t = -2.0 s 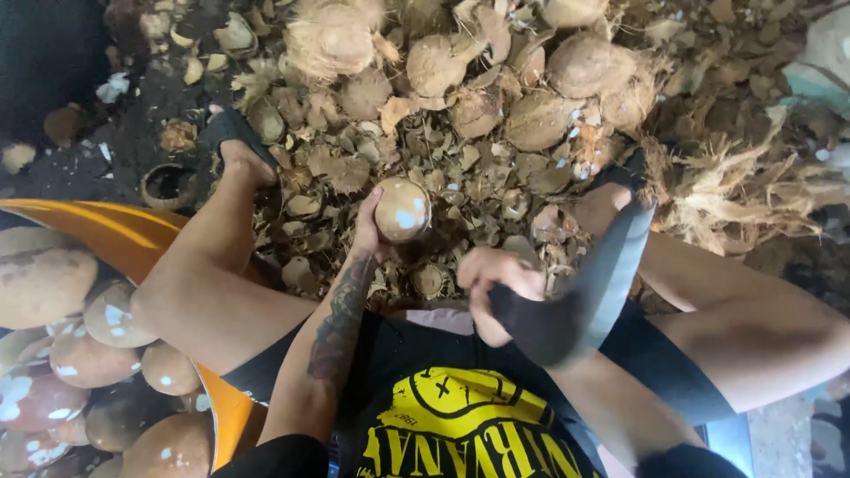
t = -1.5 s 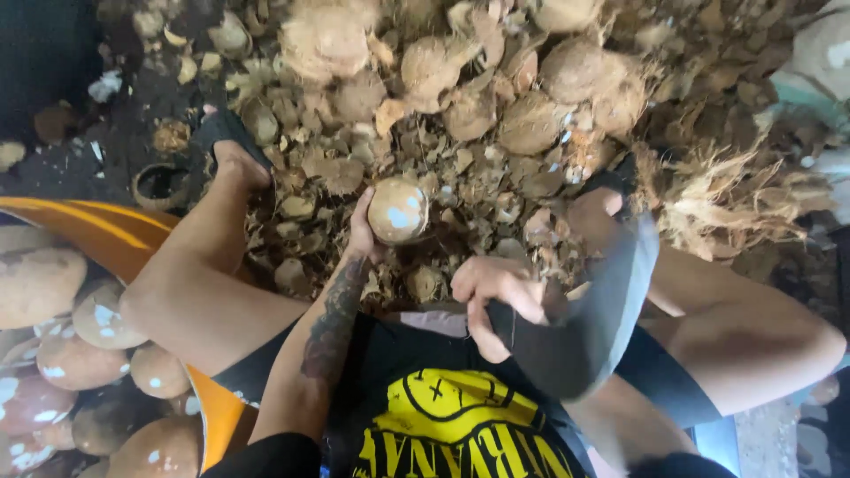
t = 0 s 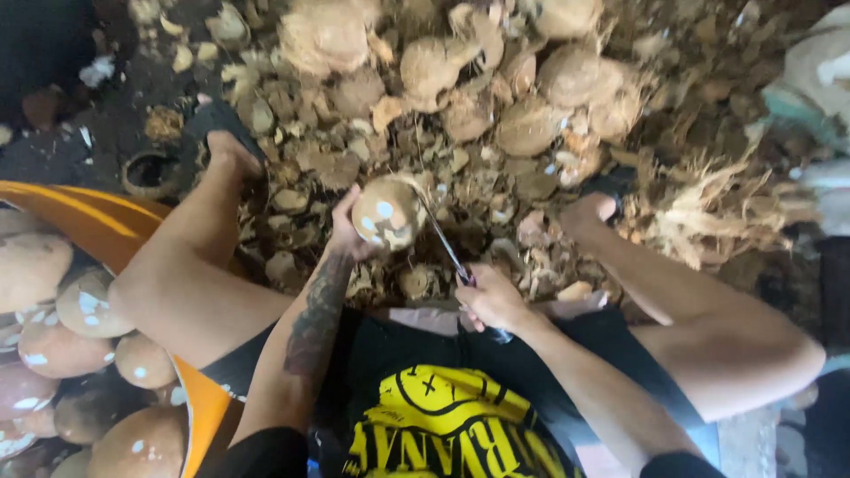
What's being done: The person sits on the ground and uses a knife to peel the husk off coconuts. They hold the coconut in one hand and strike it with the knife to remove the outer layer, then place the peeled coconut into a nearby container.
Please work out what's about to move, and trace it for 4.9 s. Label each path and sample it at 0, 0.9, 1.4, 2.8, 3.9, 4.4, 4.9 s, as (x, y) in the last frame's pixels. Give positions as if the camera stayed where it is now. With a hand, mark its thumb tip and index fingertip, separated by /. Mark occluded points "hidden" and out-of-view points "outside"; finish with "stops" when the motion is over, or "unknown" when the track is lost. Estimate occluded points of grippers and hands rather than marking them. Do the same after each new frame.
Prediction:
tan coconut with white spots: (389, 212) (382, 221) (387, 213) (374, 206) (384, 201) (361, 194) (372, 191)
large curved knife: (449, 250) (648, 330) (511, 219) (502, 313) (432, 241) (522, 224) (433, 232)
left hand: (358, 191)/(387, 191) (373, 189)/(390, 199) (364, 194)/(382, 192) (344, 190)/(374, 179) (354, 185)/(375, 177) (333, 175)/(347, 166) (328, 173)/(362, 165)
right hand: (461, 301)/(463, 308) (477, 288)/(479, 298) (466, 305)/(473, 305) (428, 356)/(431, 342) (445, 311)/(453, 316) (441, 310)/(444, 330) (448, 281)/(451, 290)

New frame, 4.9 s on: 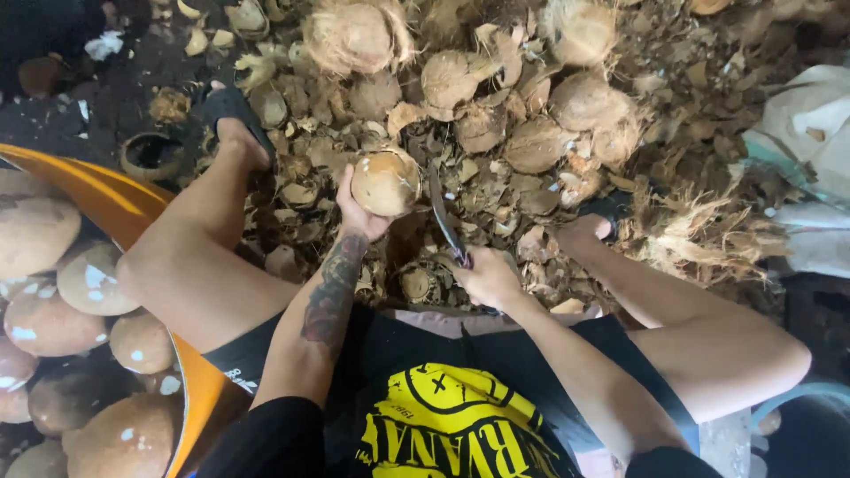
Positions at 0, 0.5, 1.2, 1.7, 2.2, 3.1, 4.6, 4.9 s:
tan coconut with white spots: (386, 183) (124, 123) outside outside outside outside outside (261, 101)
large curved knife: (448, 228) (359, 190) outside outside outside outside (276, 256) (440, 246)
left hand: (347, 160)/(378, 157) (18, 180)/(115, 80) outside outside outside outside outside (187, 95)/(243, 69)
right hand: (459, 277)/(461, 286) (421, 291)/(411, 284) outside (334, 468)/(343, 463) (340, 465)/(349, 459) (337, 464)/(349, 454) (291, 365)/(305, 357) (402, 287)/(414, 285)

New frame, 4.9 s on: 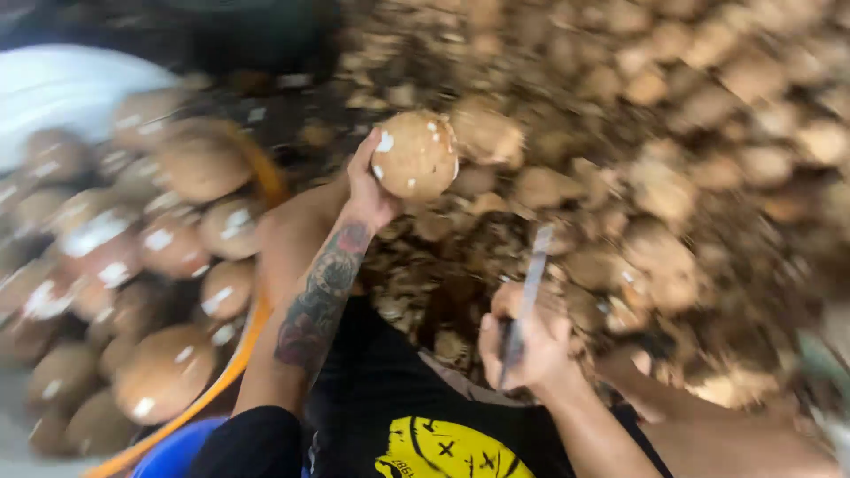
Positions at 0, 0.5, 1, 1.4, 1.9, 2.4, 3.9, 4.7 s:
tan coconut with white spots: (414, 155) (471, 242) (473, 246) (468, 244) (463, 255) (465, 257) (471, 262) (462, 264)
large curved knife: (527, 299) (519, 292) (500, 302) (484, 316) (481, 298) (484, 300) (504, 304) (497, 343)
left hand: (374, 134)/(411, 131) (465, 211)/(472, 229) (463, 214)/(474, 230) (451, 217)/(463, 236) (465, 237)/(450, 232) (472, 247)/(452, 232) (461, 232)/(474, 238) (457, 233)/(469, 245)
right hand: (486, 319)/(493, 323) (507, 332)/(516, 339) (491, 342)/(492, 343) (481, 341)/(487, 334) (494, 345)/(496, 337) (487, 342)/(487, 333) (501, 352)/(503, 344) (490, 355)/(486, 347)

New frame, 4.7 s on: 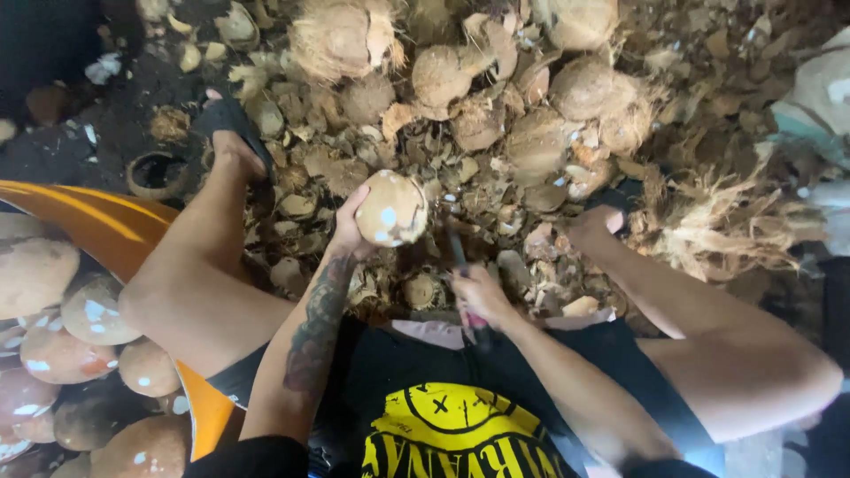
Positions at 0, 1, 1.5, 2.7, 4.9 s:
large curved knife: (462, 272) (514, 304) (530, 324) (437, 255) (451, 268)
right hand: (458, 289)/(453, 281) (451, 292)/(453, 289) (466, 289)/(464, 286) (452, 306)/(457, 288) (453, 301)/(460, 309)

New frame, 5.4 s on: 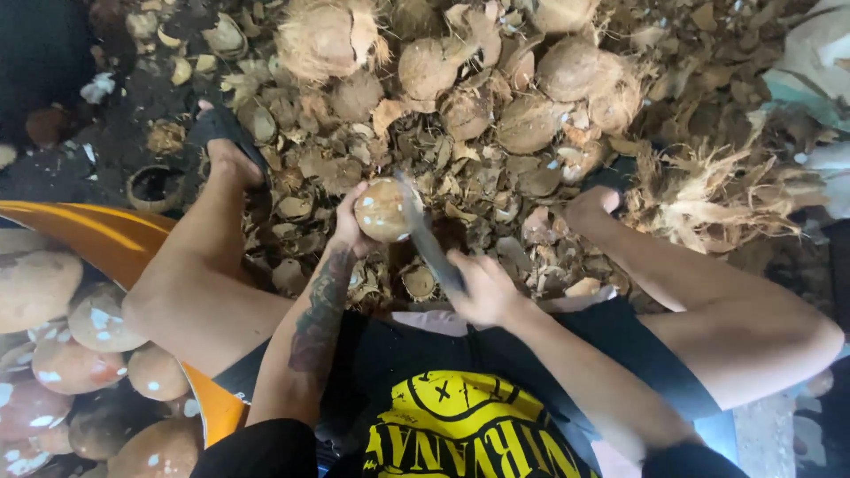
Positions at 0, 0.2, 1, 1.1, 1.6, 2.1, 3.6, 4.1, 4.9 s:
large curved knife: (429, 243) (433, 245) (461, 258) (460, 246) (461, 266) (425, 253) (454, 249) (461, 259) (452, 257)
left hand: (370, 185)/(391, 187) (374, 192)/(394, 187) (358, 181)/(390, 171) (343, 180)/(392, 164) (340, 183)/(381, 180) (340, 187)/(366, 174) (339, 191)/(372, 181) (327, 177)/(378, 162) (400, 192)/(395, 177)
right hand: (459, 316)/(456, 322) (453, 305)/(461, 310) (459, 292)/(461, 301) (463, 295)/(464, 302) (454, 297)/(459, 307) (428, 288)/(435, 297) (461, 291)/(466, 300) (450, 278)/(450, 283) (462, 285)/(458, 269)

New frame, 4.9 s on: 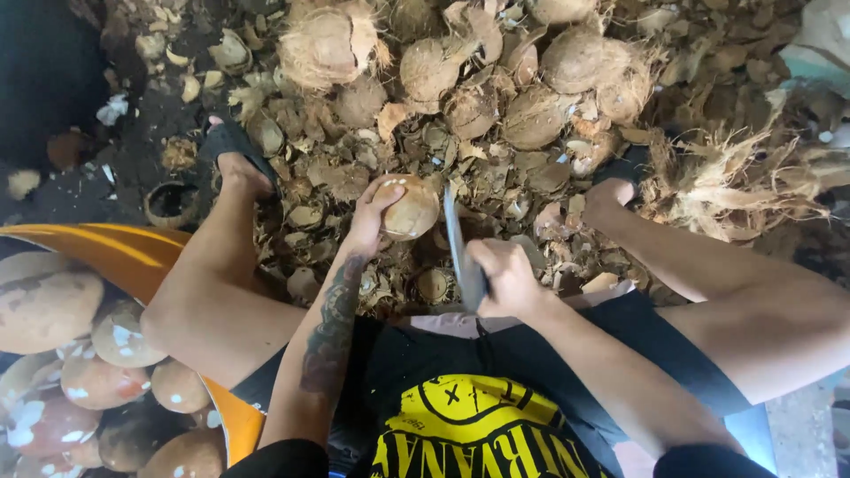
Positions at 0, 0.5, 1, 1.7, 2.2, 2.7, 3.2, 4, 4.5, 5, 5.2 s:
large curved knife: (460, 252) (438, 239) (462, 238) (451, 247) (431, 246) (429, 231) (447, 235) (453, 252) (425, 245) (443, 230) (467, 212)
left hand: (404, 189)/(398, 174) (414, 189)/(399, 171) (400, 190)/(391, 170) (384, 185)/(386, 168) (382, 183)/(380, 167) (374, 184)/(379, 171) (390, 193)/(390, 169) (366, 182)/(395, 185) (365, 174)/(392, 179) (372, 177)/(398, 181) (363, 180)/(405, 180)
right hand: (471, 280)/(466, 265) (471, 283)/(465, 270) (468, 276)/(470, 276) (464, 272)/(463, 268) (470, 283)/(468, 271) (466, 275)/(459, 263) (463, 276)/(465, 272) (454, 291)/(465, 276) (455, 275)/(450, 256) (456, 273)/(453, 260) (468, 258)/(470, 259)

